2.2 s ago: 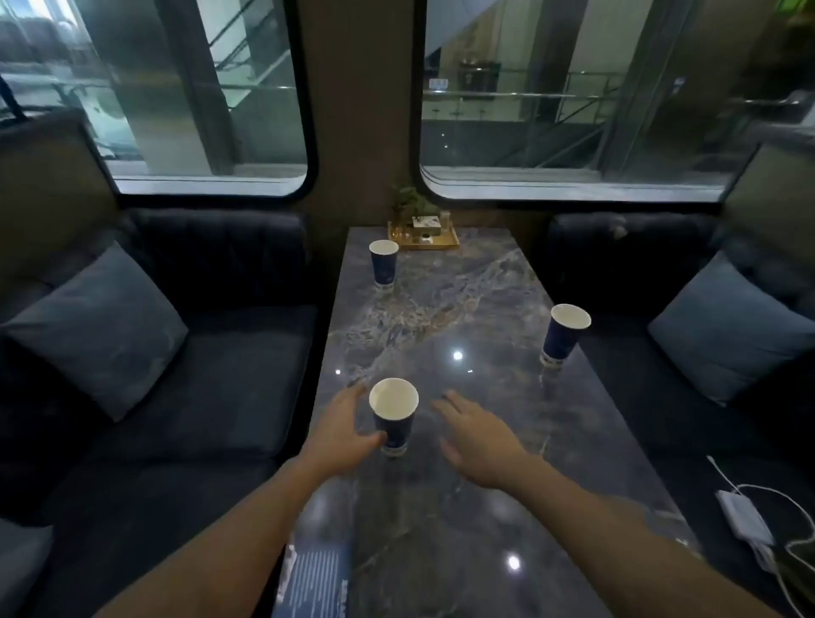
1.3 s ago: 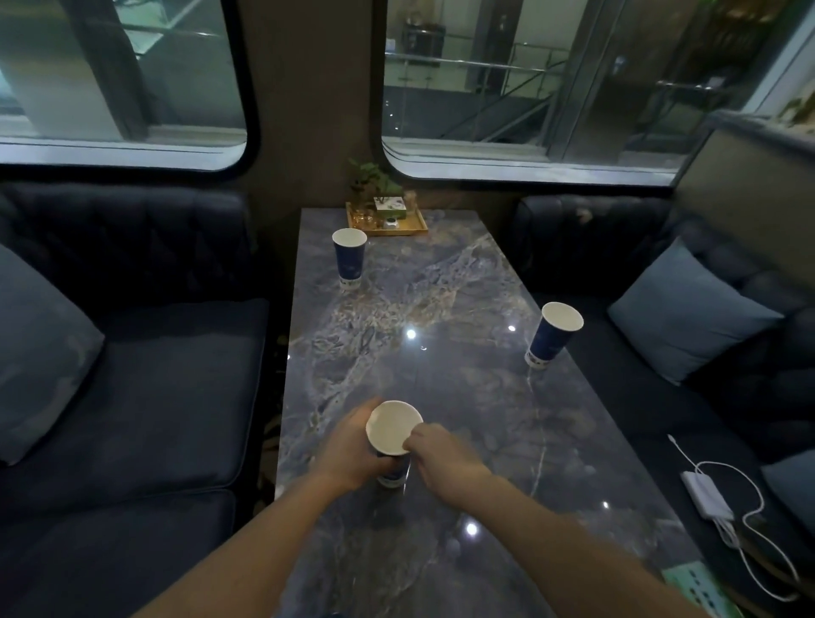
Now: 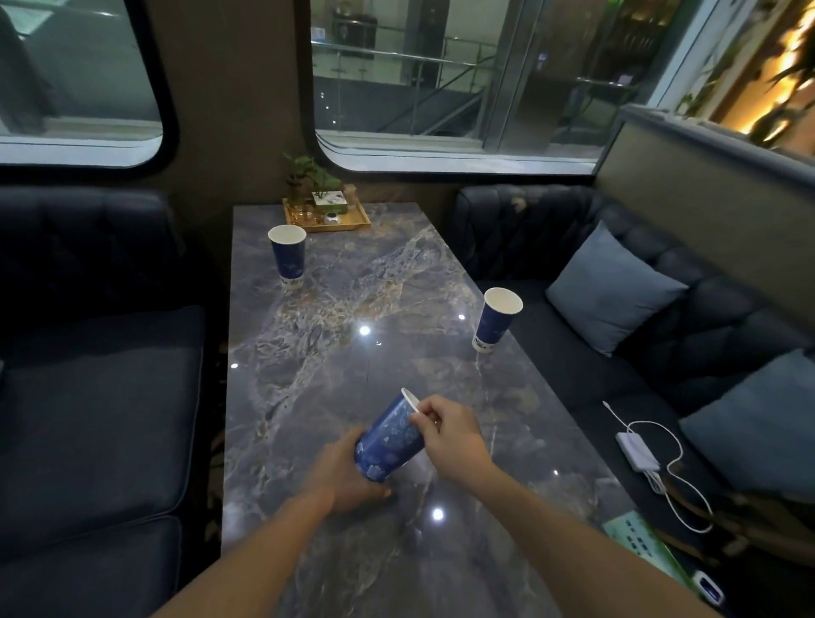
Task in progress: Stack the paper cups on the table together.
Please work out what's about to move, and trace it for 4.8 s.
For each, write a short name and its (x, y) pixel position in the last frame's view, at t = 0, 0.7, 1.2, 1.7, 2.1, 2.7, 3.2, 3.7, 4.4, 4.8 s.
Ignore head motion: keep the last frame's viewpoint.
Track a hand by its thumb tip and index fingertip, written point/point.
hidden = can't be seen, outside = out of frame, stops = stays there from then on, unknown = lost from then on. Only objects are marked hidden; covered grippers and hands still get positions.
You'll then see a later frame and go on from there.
blue paper cup: (390, 437) (405, 418) (390, 384) (389, 382) (377, 381) (374, 391) (370, 413) (358, 456) (357, 476) (374, 471)
blue paper cup: (497, 319) (497, 319) (497, 319) (496, 314) (496, 316) (486, 311) (479, 303) (439, 344) (423, 403) (408, 419)
left hand: (393, 491)/(378, 437) (395, 463)/(386, 434) (383, 424)/(370, 402) (384, 418)/(372, 397) (372, 419)/(359, 397) (369, 432)/(355, 411) (362, 466)/(353, 431) (353, 519)/(342, 480) (350, 540)/(339, 503) (364, 530)/(359, 494)
right hand: (413, 413)/(417, 421) (435, 401)/(432, 404) (452, 356)/(450, 360) (484, 325)/(486, 320) (482, 328)/(487, 327) (491, 331)/(486, 326) (505, 331)/(489, 320) (505, 379)/(480, 367) (483, 428)/(471, 430) (471, 442)/(457, 434)

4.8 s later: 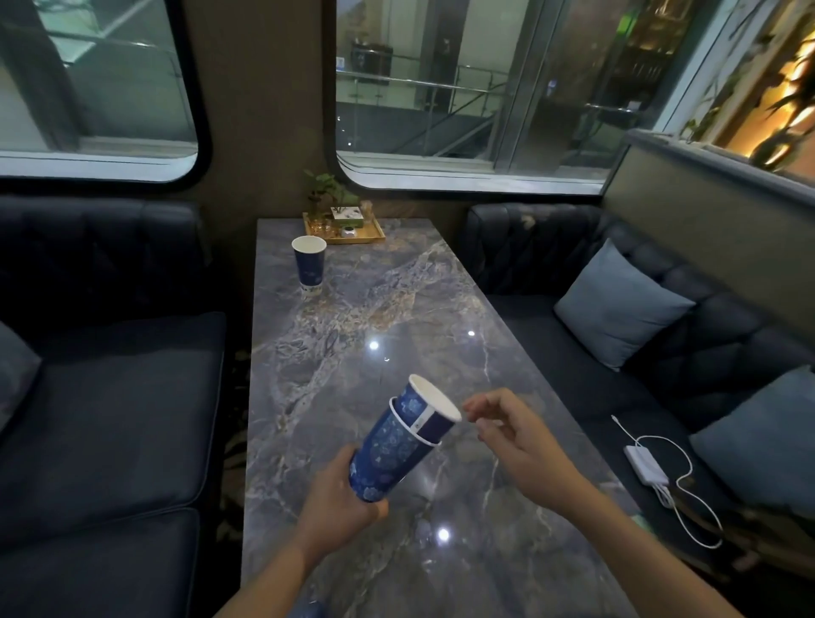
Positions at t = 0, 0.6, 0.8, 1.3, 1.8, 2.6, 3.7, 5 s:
blue paper cup: (390, 455) (406, 455) (399, 455) (385, 449) (339, 406) (300, 384) (289, 372) (319, 437)
blue paper cup: (420, 414) (421, 423) (414, 423) (398, 415) (345, 374) (298, 352) (279, 339) (327, 398)
blue paper cup: (309, 260) (309, 260) (309, 260) (309, 260) (309, 260) (309, 260) (313, 268) (392, 328)
left hand: (380, 508)/(376, 475) (400, 508)/(395, 467) (394, 507)/(391, 461) (384, 499)/(378, 457) (348, 447)/(332, 413) (313, 408)/(291, 388) (306, 386)/(285, 379) (341, 494)/(305, 457)
right hand: (480, 424)/(468, 415) (431, 408)/(424, 381) (423, 409)/(414, 386) (404, 401)/(395, 382) (377, 384)/(371, 369) (339, 342)/(335, 340) (318, 277)/(311, 278) (416, 341)/(424, 347)

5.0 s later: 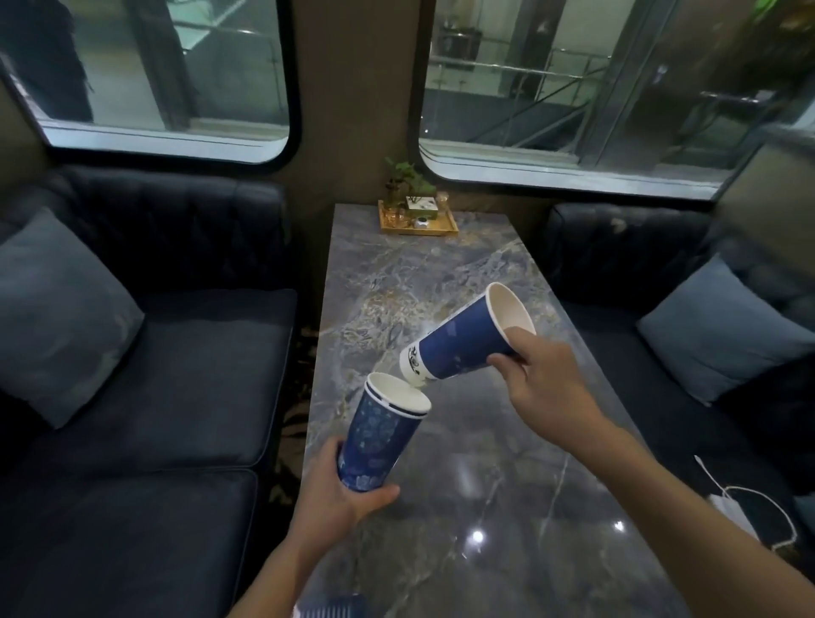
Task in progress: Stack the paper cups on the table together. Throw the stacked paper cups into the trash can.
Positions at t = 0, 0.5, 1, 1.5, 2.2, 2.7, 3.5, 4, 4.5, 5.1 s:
blue paper cup: (379, 437) (427, 489) (454, 521) (453, 529) (458, 551) (486, 605) outside outside outside outside
blue paper cup: (395, 401) (460, 454) (501, 489) (515, 506) (527, 535) (564, 593) outside outside outside outside
blue paper cup: (467, 336) (546, 428) (579, 483) (573, 503) (549, 536) (584, 598) outside outside outside outside
left hand: (397, 500)/(365, 455) (440, 565)/(410, 500) (464, 605)/(431, 517) outside/(437, 523) outside/(442, 532) outside/(458, 574) outside outside outside outside
right hand: (495, 356)/(504, 364) (589, 459)/(587, 451) (616, 521)/(611, 510) (599, 560)/(578, 531) (571, 595)/(547, 565) outside/(527, 528) outside outside outside outside

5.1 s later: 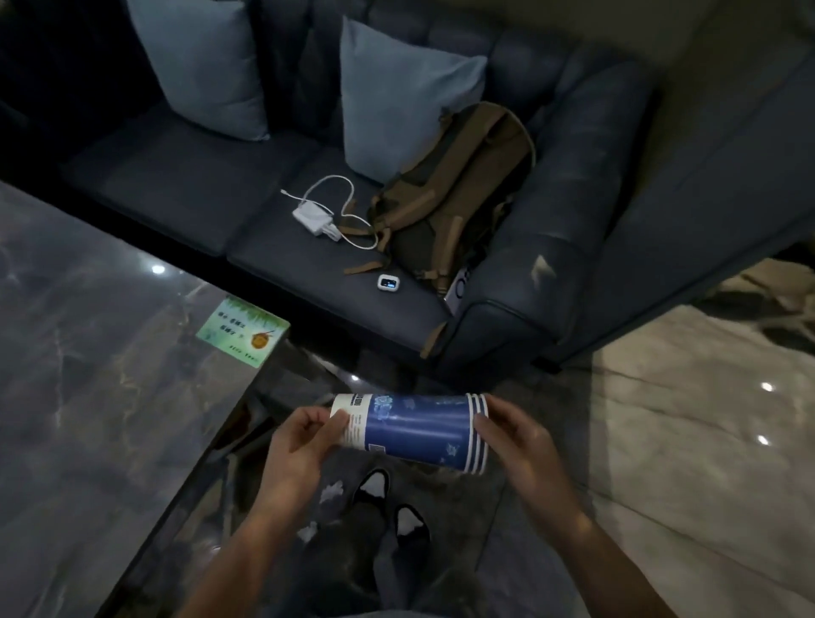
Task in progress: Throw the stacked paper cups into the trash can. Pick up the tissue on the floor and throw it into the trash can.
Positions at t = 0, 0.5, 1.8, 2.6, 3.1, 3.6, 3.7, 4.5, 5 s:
blue paper cup: (409, 429) (395, 445) (427, 450) (421, 455) (426, 442) (426, 442) (426, 442) (426, 442) hidden
blue paper cup: (475, 433) (447, 464) (452, 464) (429, 456) (443, 446) (443, 446) (443, 446) (443, 446) hidden
blue paper cup: (483, 433) (454, 466) (456, 466) (432, 457) (446, 447) (446, 447) (446, 447) (446, 447) hidden
left hand: (343, 423)/(340, 427) (343, 413)/(341, 418) (408, 441)/(408, 433) (417, 450)/(421, 445) (406, 443)/(412, 437) (371, 464)/(376, 467) (368, 473)/(374, 474) (331, 562)/(331, 567) (298, 526)/(298, 527)
right hand: (475, 424)/(473, 401) (438, 465)/(433, 461) (446, 458)/(445, 454) (427, 444)/(427, 449) (434, 441)/(436, 443) (411, 452)/(409, 457) (407, 452)/(408, 461) (358, 518)/(363, 516) (317, 508)/(312, 502)

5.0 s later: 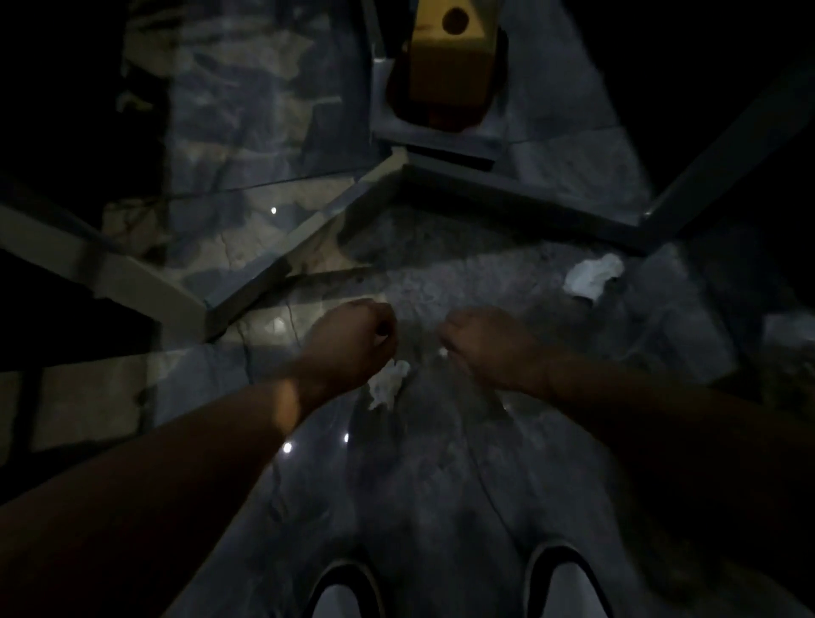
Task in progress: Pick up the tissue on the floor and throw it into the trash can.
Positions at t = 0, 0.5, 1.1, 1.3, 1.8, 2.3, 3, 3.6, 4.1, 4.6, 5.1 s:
crumpled white tissue: (387, 384) (387, 384) (387, 384) (394, 382) (390, 402) (396, 314) (373, 277) (423, 285) (439, 291) (417, 294) (404, 290)
crumpled white tissue: (473, 358) (473, 358) (473, 358) (472, 361) (468, 366) (462, 329) (456, 297) (448, 222) (420, 261) (415, 283) (409, 282)
left hand: (396, 336)/(392, 337) (384, 318)/(378, 319) (393, 391)/(402, 349) (395, 413)/(419, 354) (384, 404)/(415, 382) (398, 316)/(407, 314) (382, 243)/(393, 268) (420, 258)/(442, 282) (418, 225)/(461, 261) (429, 247)/(445, 270) (416, 266)/(438, 282)
right hand: (443, 349)/(443, 333) (485, 328)/(483, 321) (477, 355)/(457, 329) (481, 379)/(444, 341) (472, 388)/(452, 366) (474, 342)/(459, 331) (465, 316)/(450, 303) (449, 236)/(442, 213) (415, 265)/(414, 256) (419, 280)/(400, 278) (530, 230)/(518, 229)

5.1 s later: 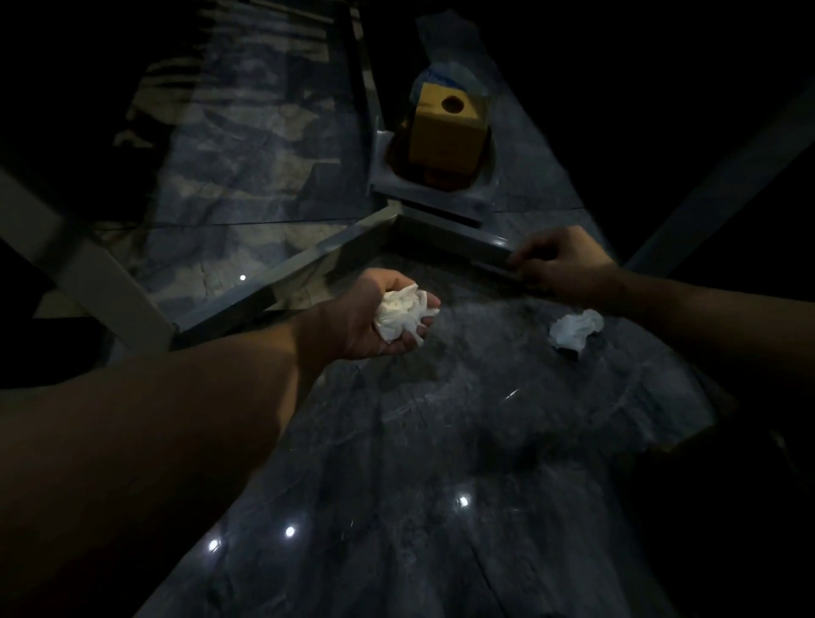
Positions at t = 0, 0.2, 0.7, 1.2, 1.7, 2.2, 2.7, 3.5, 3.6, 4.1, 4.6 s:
crumpled white tissue: (401, 317) (401, 316) (411, 325) (427, 345) (438, 334) (432, 322) (456, 329) (735, 372) (805, 378) outside outside
crumpled white tissue: (405, 311) (404, 310) (414, 318) (429, 340) (440, 329) (435, 316) (459, 323) (730, 360) (794, 363) outside outside
crumpled white tissue: (576, 330) (576, 330) (573, 326) (574, 326) (576, 327) (607, 330) (617, 304) outside outside outside outside
left hand: (415, 293)/(438, 309) (414, 292)/(436, 310) (424, 300)/(445, 318) (439, 324)/(457, 339) (450, 308)/(467, 327) (457, 298)/(466, 315) (483, 300)/(486, 325) (744, 378)/(786, 365) (800, 387)/outside outside outside
right hand: (525, 269)/(513, 267) (569, 280)/(560, 282) (570, 342)/(569, 320) (563, 357)/(562, 341) (576, 341)/(580, 335) (609, 333)/(593, 326) (599, 304)/(597, 317) outside outside outside outside

